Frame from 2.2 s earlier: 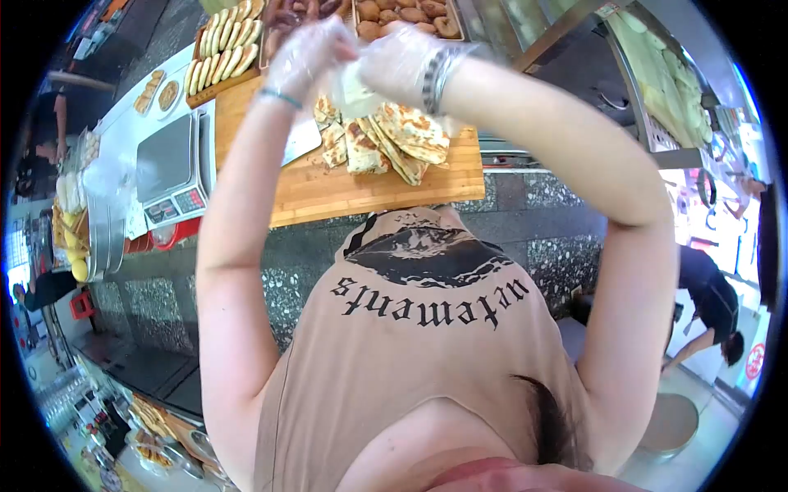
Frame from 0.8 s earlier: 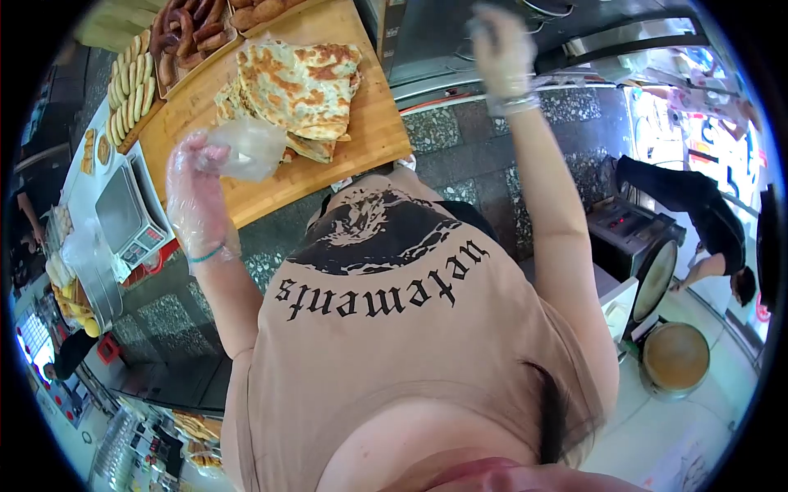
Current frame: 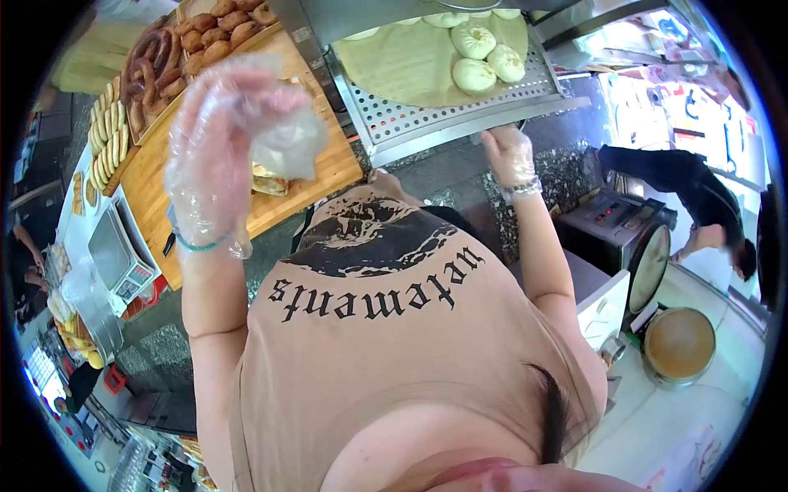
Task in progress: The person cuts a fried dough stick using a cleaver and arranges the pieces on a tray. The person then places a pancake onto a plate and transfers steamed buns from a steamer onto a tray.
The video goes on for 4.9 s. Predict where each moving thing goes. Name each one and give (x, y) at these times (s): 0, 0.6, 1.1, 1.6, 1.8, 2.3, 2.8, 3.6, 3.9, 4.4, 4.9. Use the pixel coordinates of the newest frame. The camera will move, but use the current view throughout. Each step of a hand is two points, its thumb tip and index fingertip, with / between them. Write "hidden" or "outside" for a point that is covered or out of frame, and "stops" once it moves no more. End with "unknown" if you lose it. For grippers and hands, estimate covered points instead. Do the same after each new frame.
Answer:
clear plastic bag with bun: (289, 141) (390, 80) (376, 86) (365, 91) (355, 90) (361, 82) (390, 93) (333, 110) (237, 187) (160, 245) (112, 220)
perforated metal steamer drawer: (449, 92) (439, 93) (439, 93) (439, 93) (439, 93) (439, 93) (439, 93) (435, 82) (424, 67) (127, 243) hidden
twisted white steamed bun: (506, 64) (506, 64) (503, 67) (518, 76) (420, 93) (371, 67) (385, 103) hidden hidden hidden hidden
left hand: (224, 91)/(256, 71) (287, 77)/(303, 74) (285, 86)/(296, 96) (291, 79)/(310, 69) (306, 83)/(318, 65) (284, 88)/(295, 58) (334, 93)/(341, 47) (284, 131)/(280, 124) (205, 229)/(206, 226) (108, 278)/(110, 267) (87, 276)/(85, 274)
right hand: (483, 136)/(485, 139) (500, 76)/(497, 74) (495, 74)/(504, 49) (518, 48)/(505, 53) (408, 87)/(391, 67) (387, 84)/(399, 72) (484, 112)/(482, 109) (470, 169)/(475, 172) (463, 101)/(464, 91) (146, 284)/(123, 234) (97, 237)/(97, 227)

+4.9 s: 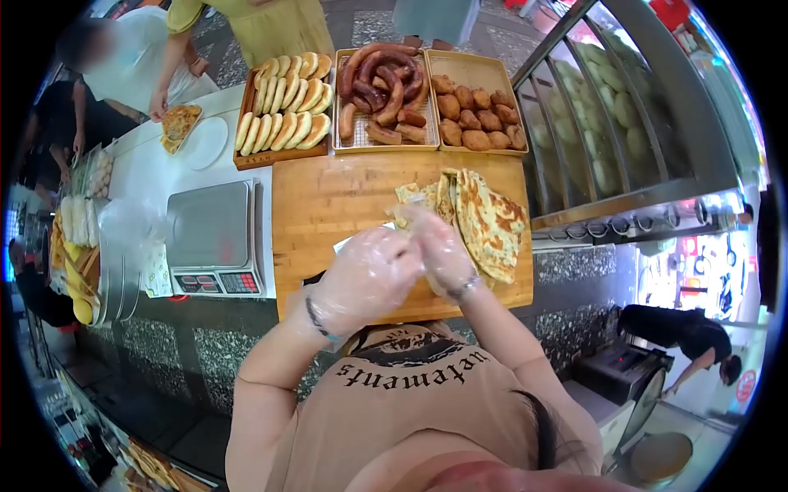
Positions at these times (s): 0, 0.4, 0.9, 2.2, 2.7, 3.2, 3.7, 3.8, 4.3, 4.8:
clear plastic bag with bun: (414, 224) (376, 287) (361, 238) (360, 181) (359, 183) (354, 177) stops
round white plate: (206, 143) (206, 143) (206, 143) (206, 143) (206, 143) (206, 143) (215, 200) (219, 200) (287, 226) (701, 300)
left hand: (408, 273)/(407, 267) (400, 247)/(392, 244) (338, 249)/(337, 246) (336, 142)/(341, 150) (327, 148)/(334, 158) (343, 268)/(345, 245) (192, 227)/(174, 231) (195, 220)/(166, 215) (218, 231)/(230, 217) (484, 227)/(486, 200)
right hand: (413, 230)/(400, 215) (376, 259)/(363, 250) (351, 241)/(353, 260) (367, 157)/(361, 168) (378, 157)/(374, 169) (378, 265)/(373, 273) (374, 282)/(367, 289) (360, 279)/(352, 283) (276, 298)/(272, 257) (689, 339)/(693, 334)

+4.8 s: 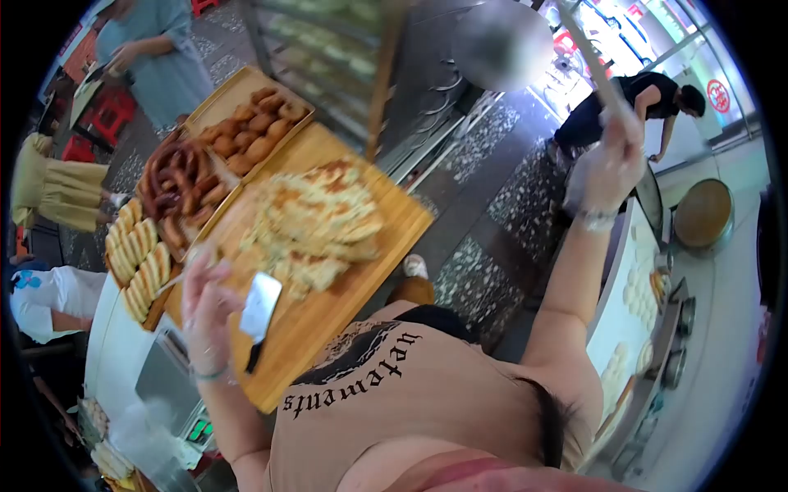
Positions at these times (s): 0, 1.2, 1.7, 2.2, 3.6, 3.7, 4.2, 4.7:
left hand: (213, 285)/(208, 254) (445, 201)/(433, 196) (454, 226)/(445, 222) (358, 413)/(352, 403) outside outside (137, 460)/(143, 456) (161, 485)/(154, 459)
right hand: (613, 118)/(610, 108) outside outside (441, 271)/(431, 258) (190, 479)/(168, 452) (175, 488)/(159, 470) (138, 475)/(143, 480) outside/(145, 475)

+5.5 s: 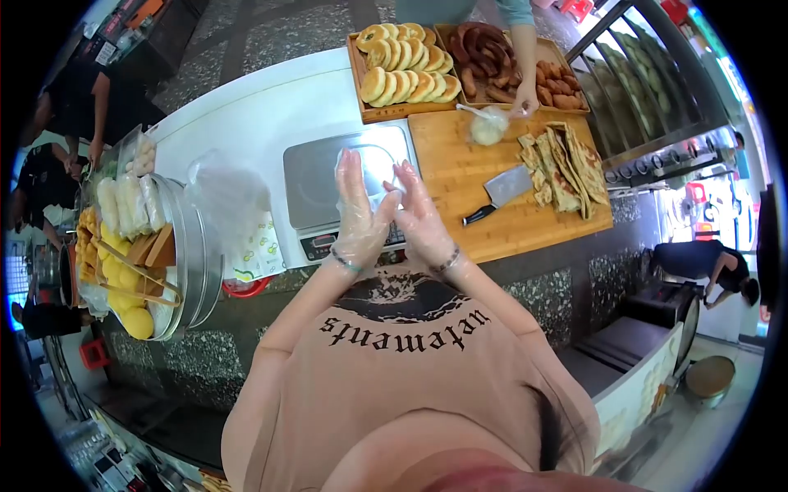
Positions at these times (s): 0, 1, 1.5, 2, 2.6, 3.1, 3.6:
wooden tongs: (135, 279) (135, 279) (135, 279) (135, 279) (131, 288) (152, 254) (496, 190)
left hand: (399, 195)/(355, 153) (291, 131)/(302, 103) (408, 213)/(432, 204) (262, 256)/(322, 212) (156, 370)/(156, 358) (146, 334)/(143, 322) (234, 264)/(236, 253)
right hand: (378, 222)/(391, 169) (338, 246)/(340, 247) (409, 223)/(391, 207) (397, 204)/(316, 207) (155, 289)/(161, 279) (174, 279)/(174, 265) (494, 225)/(498, 227)

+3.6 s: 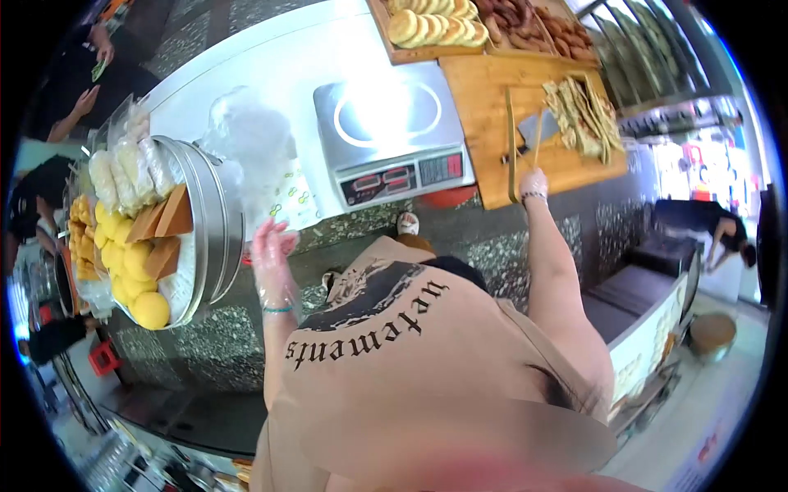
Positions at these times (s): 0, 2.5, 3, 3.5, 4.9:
wooden tongs: (526, 141) (611, 126) stops
white rectangular tray: hidden hidden (719, 166) (675, 150) (701, 152)
perforated metal steamer drawer: hidden (697, 120) (697, 120) (693, 129) (714, 162)

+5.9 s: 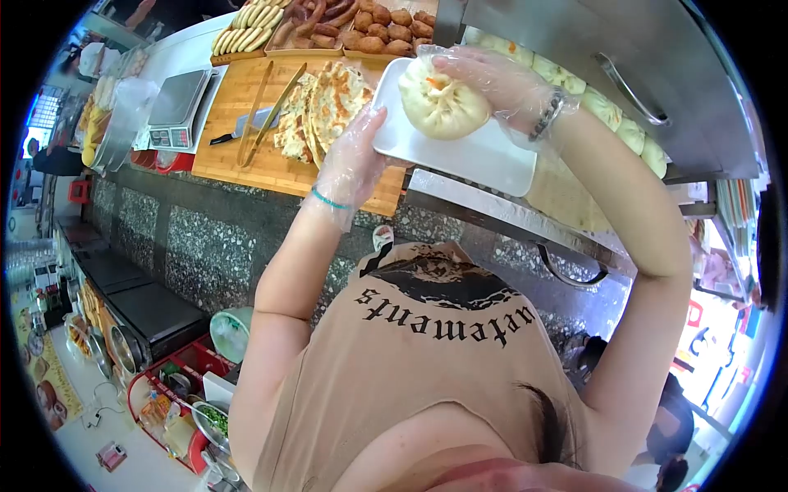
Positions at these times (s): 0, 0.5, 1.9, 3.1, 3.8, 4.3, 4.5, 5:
white rectangular tray: (456, 129) (438, 102) (428, 106) (218, 78) (157, 40) (158, 30) (168, 5) (168, 5)
perforated metal steamer drawer: (542, 197) (542, 197) (542, 197) (574, 117) (541, 87) (530, 72) stops
pleated steamed bun with orange spot: (443, 98) (399, 95) (399, 99) (199, 92) (154, 46) hidden hidden hidden
pleated white steamed bun: hidden (546, 70) (484, 86) (243, 54) (166, 25) hidden hidden hidden
left hand: (382, 112)/(392, 101) (358, 119)/(364, 98) (357, 126)/(361, 104) (177, 126)/(185, 106) (148, 59)/(148, 59) (148, 37)/(157, 32) (159, 31)/(171, 30) (300, 140)/(312, 137)
right hand: (432, 61)/(424, 70) (547, 88)/(552, 88) (485, 116)/(489, 55) (608, 165)/(625, 161) (505, 103)/(562, 111) (480, 151)/(526, 152) (473, 133)/(524, 127) (397, 144)/(393, 157)

